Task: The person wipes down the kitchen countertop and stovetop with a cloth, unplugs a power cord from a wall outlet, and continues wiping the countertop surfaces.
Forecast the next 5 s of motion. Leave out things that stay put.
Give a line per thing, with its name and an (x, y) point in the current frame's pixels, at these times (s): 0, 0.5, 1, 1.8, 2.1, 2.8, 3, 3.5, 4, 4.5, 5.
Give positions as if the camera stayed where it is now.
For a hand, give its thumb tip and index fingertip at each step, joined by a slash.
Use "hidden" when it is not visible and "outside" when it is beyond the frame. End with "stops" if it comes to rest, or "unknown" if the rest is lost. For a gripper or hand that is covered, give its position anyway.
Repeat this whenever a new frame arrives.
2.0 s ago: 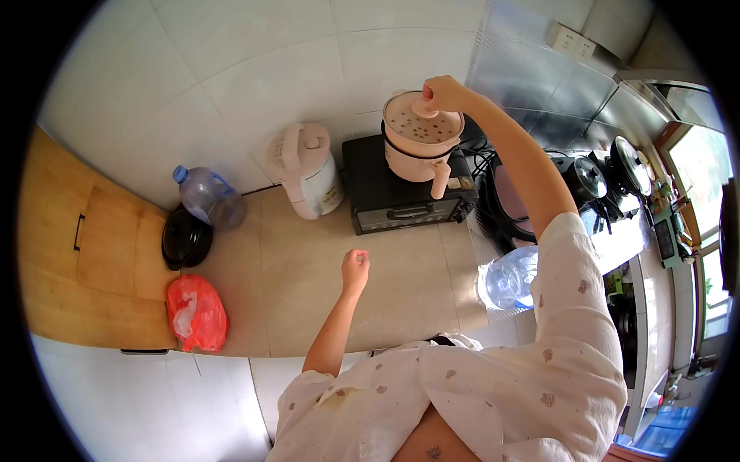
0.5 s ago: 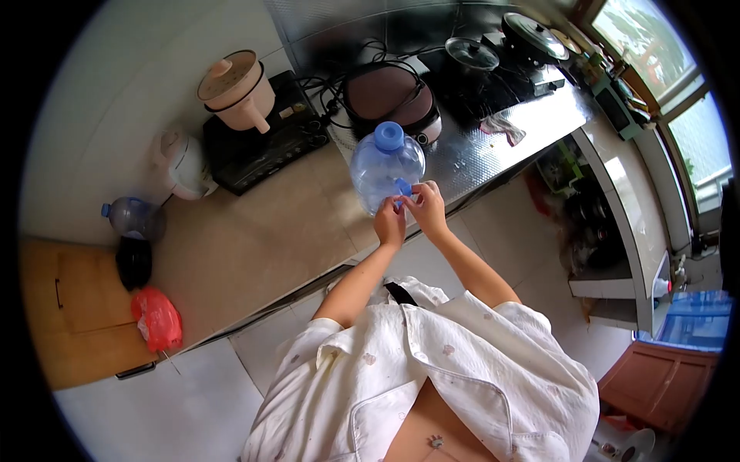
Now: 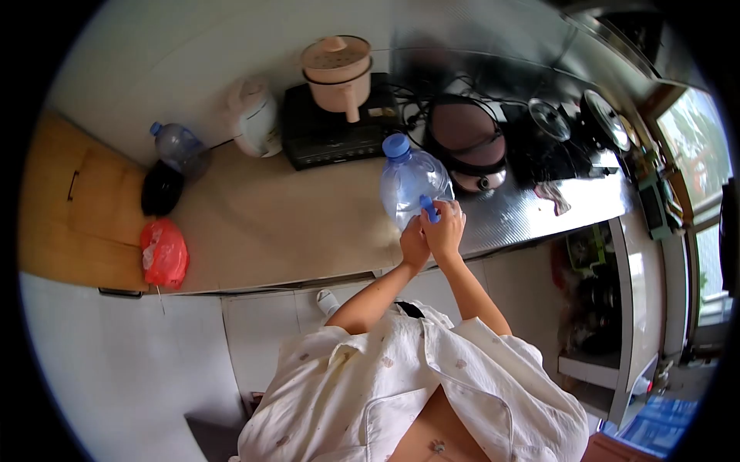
large clear water jug with blue cap and handle: (415, 187) (255, 181) (189, 151) (208, 133) stops
white cloth with pink trim: (553, 196) (553, 196) (553, 196) (553, 196) (553, 196) (553, 196) (553, 196) (547, 193) (558, 200) (503, 209) (522, 194)
left hand: (429, 223)/(427, 221) (280, 214)/(278, 211) (206, 174)/(206, 171) (228, 177)/(230, 182) (330, 237)/(330, 234) (480, 245)/(487, 237) (505, 230)/(510, 222) (506, 221)/(509, 214) (512, 229)/(511, 216) (489, 237)/(485, 229) (499, 229)/(497, 215)
right hand: (423, 211)/(433, 206) (267, 201)/(275, 194) (198, 164)/(203, 159) (275, 213)/(277, 213) (394, 262)/(396, 259) (512, 284)/(516, 279) (536, 267)/(540, 261) (551, 201)/(550, 187) (558, 219)/(560, 201) (515, 229)/(508, 210) (519, 219)/(518, 195)

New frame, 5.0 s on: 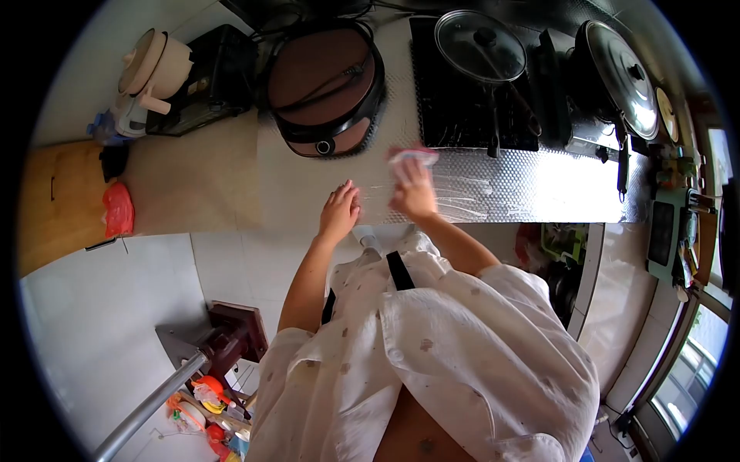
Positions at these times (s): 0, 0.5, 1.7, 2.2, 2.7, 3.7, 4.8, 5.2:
white cloth with pink trim: (412, 159) (396, 184) (471, 360) (480, 395) (496, 390) (393, 221) (381, 122) (382, 121)
left hand: (354, 207)/(353, 188) (386, 194)/(377, 181) (488, 325)/(487, 324) (540, 367)/(529, 353) (518, 374)/(513, 366) (353, 215)/(357, 204) (415, 105)/(409, 84) (411, 115)/(407, 93)
right hand: (391, 197)/(394, 163) (403, 188)/(397, 173) (474, 369)/(480, 360) (481, 402)/(484, 396) (503, 399)/(503, 390) (425, 220)/(414, 217) (454, 176)/(463, 156) (454, 174)/(463, 158)

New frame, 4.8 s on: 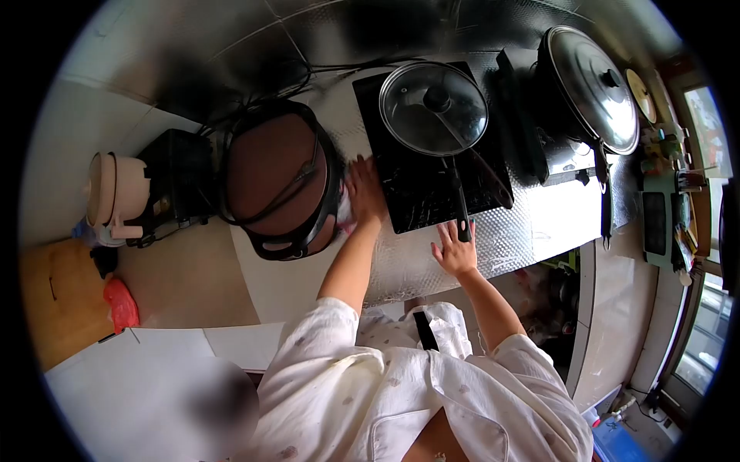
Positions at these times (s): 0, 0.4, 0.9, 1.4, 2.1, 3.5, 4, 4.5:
white cloth with pink trim: (348, 206) (348, 206) (387, 264) (308, 284) (272, 299) (248, 266) (245, 269) (209, 266)
left hand: (378, 180)/(367, 159) (376, 193)/(367, 171) (404, 270)/(399, 244) (325, 274)/(302, 262) (284, 297)/(266, 285) (264, 254)/(243, 241) (262, 281)/(253, 259) (222, 253)/(205, 243)
right hand: (431, 246)/(437, 222) (431, 244)/(437, 225) (442, 240)/(440, 219) (440, 238)/(439, 218) (440, 238)/(439, 218) (404, 261)/(409, 238) (359, 267)/(378, 247) (360, 266)/(378, 247)

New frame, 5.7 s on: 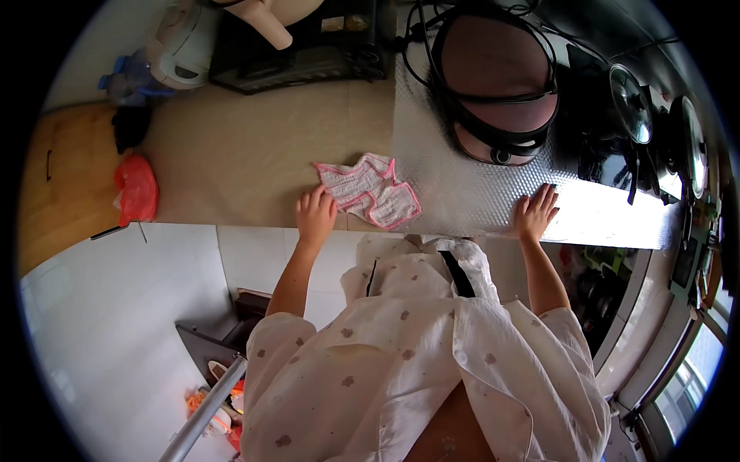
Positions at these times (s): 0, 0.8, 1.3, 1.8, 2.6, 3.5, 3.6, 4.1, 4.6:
white cloth with pink trim: (369, 191) (368, 167) (344, 175) (335, 176) (359, 165) (353, 163) (346, 163) (337, 168) (333, 171)
left hand: (337, 206)/(330, 197) (370, 160)/(357, 161) (368, 182)/(352, 163) (358, 179)/(338, 159) (363, 193)/(371, 169) (344, 159)/(335, 152) (335, 161)/(325, 153) (284, 155)/(285, 148) (301, 172)/(306, 164)

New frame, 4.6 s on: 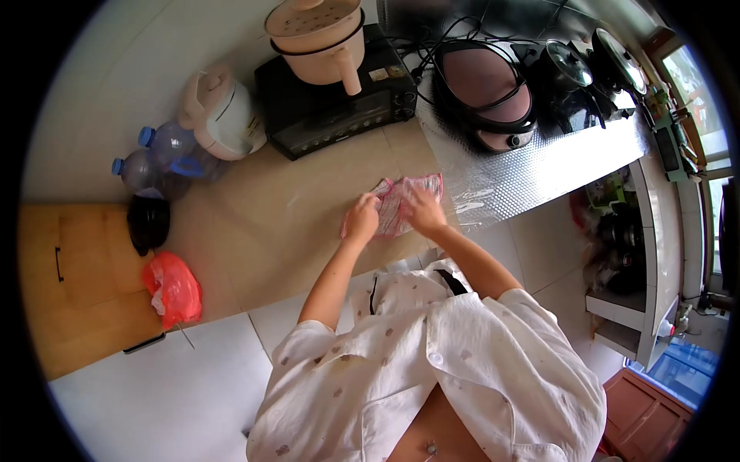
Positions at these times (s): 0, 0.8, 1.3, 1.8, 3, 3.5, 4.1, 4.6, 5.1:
white cloth with pink trim: (395, 204) (388, 166) (421, 152) (340, 196) (452, 200) (357, 200) (444, 179) (432, 171) (260, 220)
left hand: (372, 211)/(374, 203) (336, 247)/(316, 231) (336, 247)/(316, 230) (336, 249)/(317, 232) (328, 247)/(314, 232) (329, 248)/(313, 233) (332, 242)/(311, 230) (287, 247)/(267, 236) (270, 253)/(249, 241)
right hand: (400, 213)/(398, 188) (353, 180)/(360, 150) (407, 162)/(412, 139) (338, 225)/(322, 208) (460, 237)/(442, 216) (341, 235)/(325, 211) (433, 199)/(424, 174) (416, 189)/(424, 162) (264, 236)/(253, 215)

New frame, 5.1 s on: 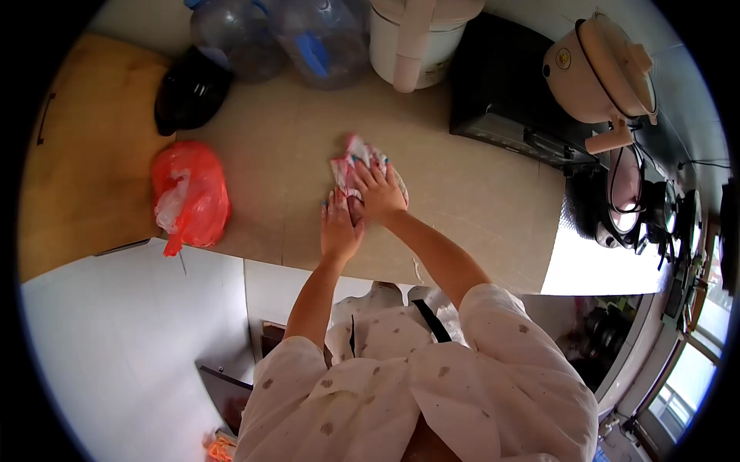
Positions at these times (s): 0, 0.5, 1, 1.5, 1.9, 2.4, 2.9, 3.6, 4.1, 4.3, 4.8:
white cloth with pink trim: (365, 172) (522, 213) (476, 238) (389, 237) (473, 203) (441, 181) (407, 224) (397, 214) (404, 214) (407, 212) (421, 202)
left hand: (357, 218)/(338, 190) (359, 219)/(346, 192) (357, 217)/(345, 194) (351, 215)/(339, 193) (341, 230)/(341, 205) (341, 233)/(337, 206) (401, 243)/(394, 212) (401, 204)/(401, 192) (413, 180)/(412, 192) (415, 180)/(414, 189) (425, 183)/(435, 175)
right hand: (360, 195)/(360, 162) (497, 207)/(521, 197) (471, 267)/(474, 244) (374, 277)/(374, 244) (465, 229)/(472, 205) (409, 195)/(426, 172) (420, 246)/(419, 229) (410, 222)/(406, 209) (457, 230)/(447, 222) (452, 230)/(442, 222) (437, 200)/(428, 187)

